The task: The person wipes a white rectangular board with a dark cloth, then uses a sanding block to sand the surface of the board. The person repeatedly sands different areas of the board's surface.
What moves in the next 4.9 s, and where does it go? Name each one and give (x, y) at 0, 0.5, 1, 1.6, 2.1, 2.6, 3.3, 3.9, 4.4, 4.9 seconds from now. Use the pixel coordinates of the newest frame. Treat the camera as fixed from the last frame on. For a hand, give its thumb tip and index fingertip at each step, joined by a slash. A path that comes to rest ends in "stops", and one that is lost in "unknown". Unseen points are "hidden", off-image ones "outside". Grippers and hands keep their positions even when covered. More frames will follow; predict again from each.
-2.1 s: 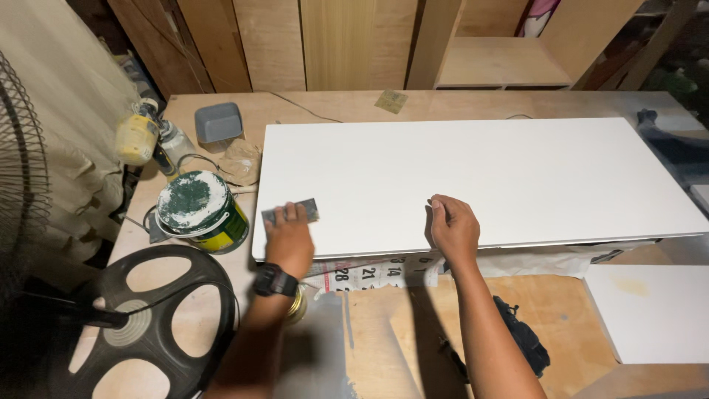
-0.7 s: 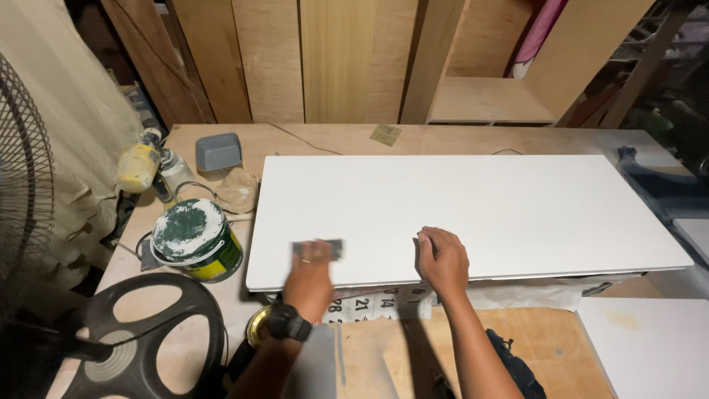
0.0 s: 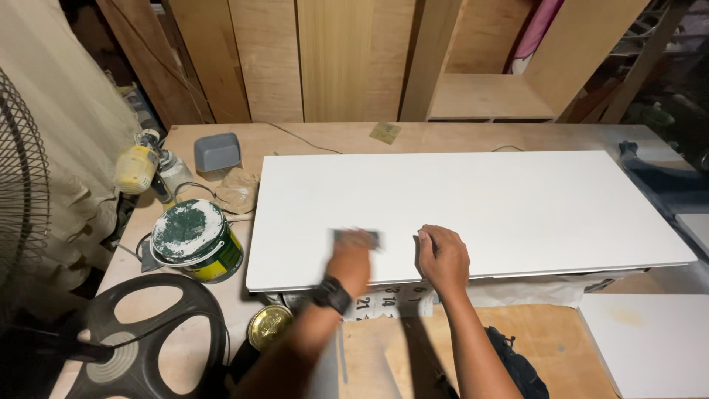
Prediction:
small gray sanding pad: (357, 238) (367, 236) (371, 234) (373, 264) (421, 257) (407, 263) (444, 256) (472, 284) (472, 290) (463, 293)
left hand: (367, 261)/(368, 244) (374, 251)/(374, 232) (371, 252)/(383, 238) (346, 252)/(357, 241) (378, 310)/(367, 268) (374, 311)/(368, 268) (375, 310)/(367, 268) (401, 298)/(404, 265) (400, 298)/(407, 273) (393, 277)/(391, 288)
right hand: (424, 234)/(422, 234) (430, 235)/(425, 232) (396, 264)/(390, 233) (380, 286)/(373, 278) (434, 278)/(417, 261) (414, 277)/(406, 267) (449, 285)/(442, 259) (493, 297)/(485, 281) (494, 298)/(487, 286) (477, 300)/(472, 294)

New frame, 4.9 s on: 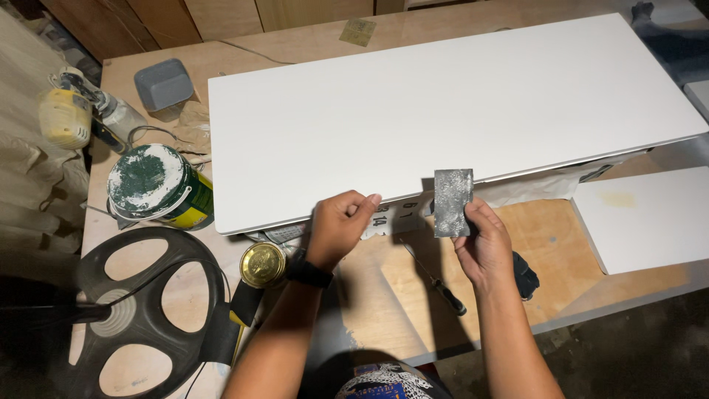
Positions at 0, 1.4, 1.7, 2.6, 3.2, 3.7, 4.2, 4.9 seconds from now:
small gray sanding pad: (452, 203) (437, 173) (389, 191) (397, 146) (410, 128) (364, 162) (412, 113) (373, 130)
left hand: (374, 198)/(374, 210) (361, 220)/(347, 175) (361, 223)/(353, 176) (347, 177)/(338, 159) (355, 181)/(343, 160) stops
right hand: (467, 208)/(462, 203) (438, 183)/(436, 168) (403, 201)/(397, 185) (391, 152)/(395, 151) (413, 138)/(405, 133) (372, 177)/(363, 168) (415, 117)/(405, 115) (377, 134)/(370, 137)

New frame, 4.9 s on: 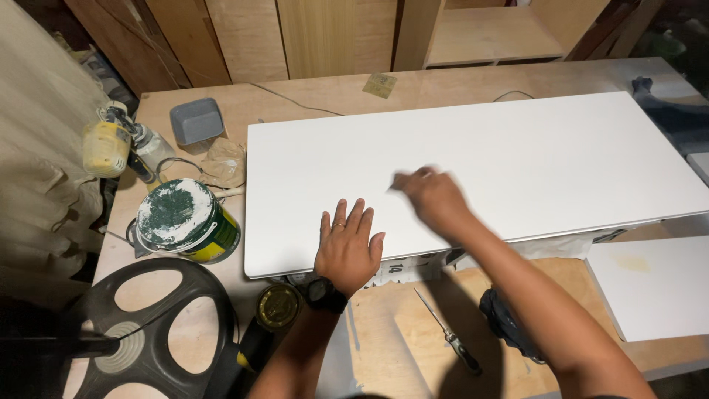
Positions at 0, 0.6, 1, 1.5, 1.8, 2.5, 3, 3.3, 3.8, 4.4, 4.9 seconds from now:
small gray sanding pad: (400, 183) (416, 160) (404, 163) (375, 185) (382, 172) (438, 135) (394, 147) (441, 117) (369, 134) (410, 120) (424, 141)
right hand: (404, 187)/(396, 189) (418, 167)/(410, 162) (409, 171)/(400, 166) (379, 194)/(370, 190) (398, 173)/(383, 169) (445, 141)/(437, 132) (406, 155)/(386, 151) (442, 120)/(440, 116) (383, 142)/(363, 138) (418, 126)/(404, 121) (426, 150)/(426, 138)

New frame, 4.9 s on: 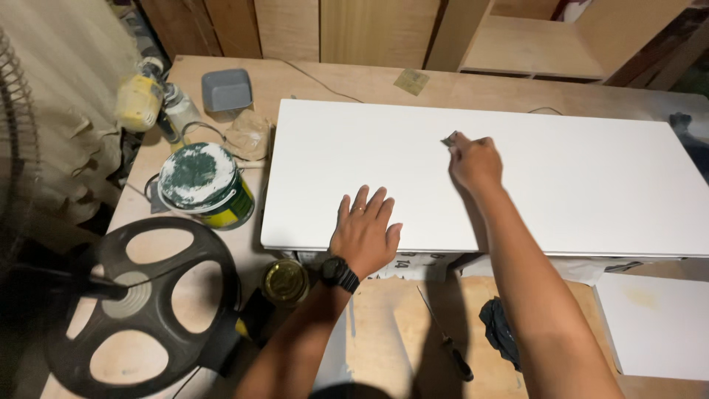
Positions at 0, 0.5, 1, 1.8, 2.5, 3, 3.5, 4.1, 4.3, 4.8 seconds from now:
small gray sanding pad: (451, 141) (425, 188) (404, 233) (402, 231) (422, 191) (331, 262) (317, 298) (256, 352) (267, 348) (328, 321)
black sandpaper sheet with yellow backing: (225, 341) (225, 341) (225, 341) (225, 341) (225, 341) (225, 341) (225, 341) (225, 341) (225, 341) (247, 318)
left hand: (399, 223)/(391, 199) (392, 231)/(384, 207) (378, 251)/(375, 234) (364, 265)/(363, 254) (324, 284)/(328, 280) (255, 304)/(255, 301) (252, 355)/(253, 349) outside/(254, 390) (259, 393)/(254, 391) (228, 357)/(234, 354)
right hand: (451, 150)/(454, 138) (429, 199)/(421, 192) (408, 246)/(394, 234) (399, 241)/(390, 232) (425, 202)/(417, 190) (345, 270)/(329, 263) (331, 302)/(316, 297) (266, 358)/(254, 351) (275, 356)/(266, 347) (331, 327)/(331, 318)

